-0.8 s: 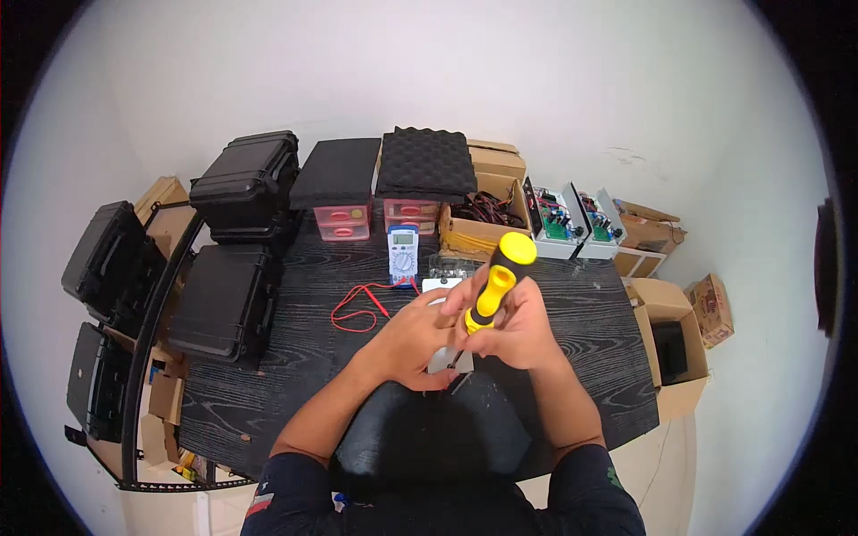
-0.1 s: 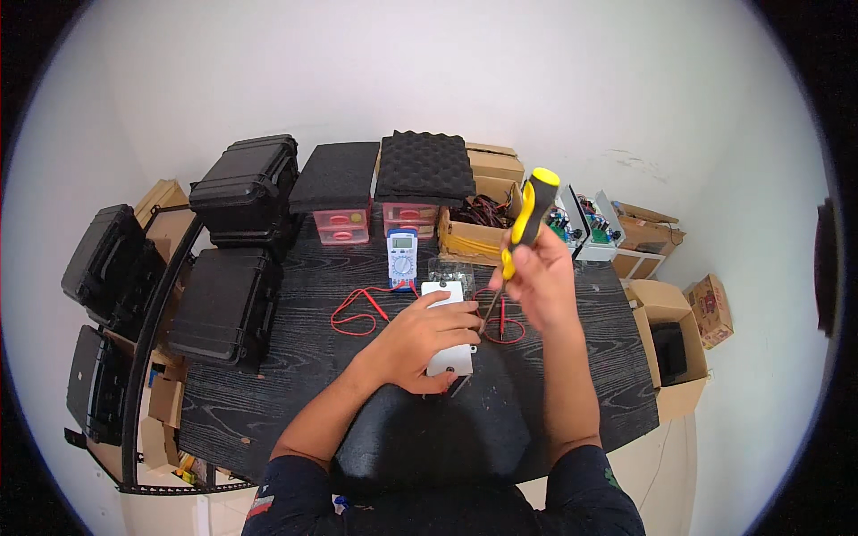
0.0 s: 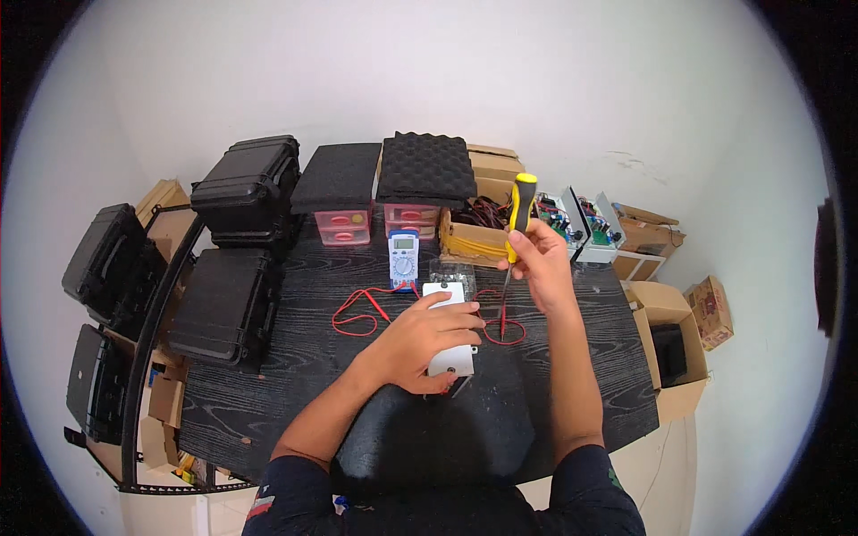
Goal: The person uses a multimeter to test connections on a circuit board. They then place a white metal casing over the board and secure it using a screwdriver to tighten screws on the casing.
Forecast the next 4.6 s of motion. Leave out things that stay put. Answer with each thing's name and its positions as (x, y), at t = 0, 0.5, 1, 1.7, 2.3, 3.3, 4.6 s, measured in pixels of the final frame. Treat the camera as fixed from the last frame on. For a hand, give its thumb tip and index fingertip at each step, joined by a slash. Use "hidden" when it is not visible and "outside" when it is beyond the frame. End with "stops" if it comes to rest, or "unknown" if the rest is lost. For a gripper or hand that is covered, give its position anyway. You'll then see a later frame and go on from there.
yellow and black screwdriver: (513, 249) (516, 299) stops
white metal casing: (449, 335) (449, 334) (446, 335) (414, 349) (421, 379) (473, 389) (600, 365)
left hand: (450, 377)/(478, 343) (450, 375)/(477, 345) (445, 376)/(476, 344) (386, 375)/(397, 320) (383, 400)/(377, 343) (334, 365)/(371, 337) (252, 269)/(210, 253)
right hand: (509, 235)/(511, 237) (506, 291)/(522, 297) (467, 349)/(472, 331) (452, 374)/(453, 345) (451, 399)/(454, 372) (419, 431)/(416, 384) (547, 387)/(545, 375)

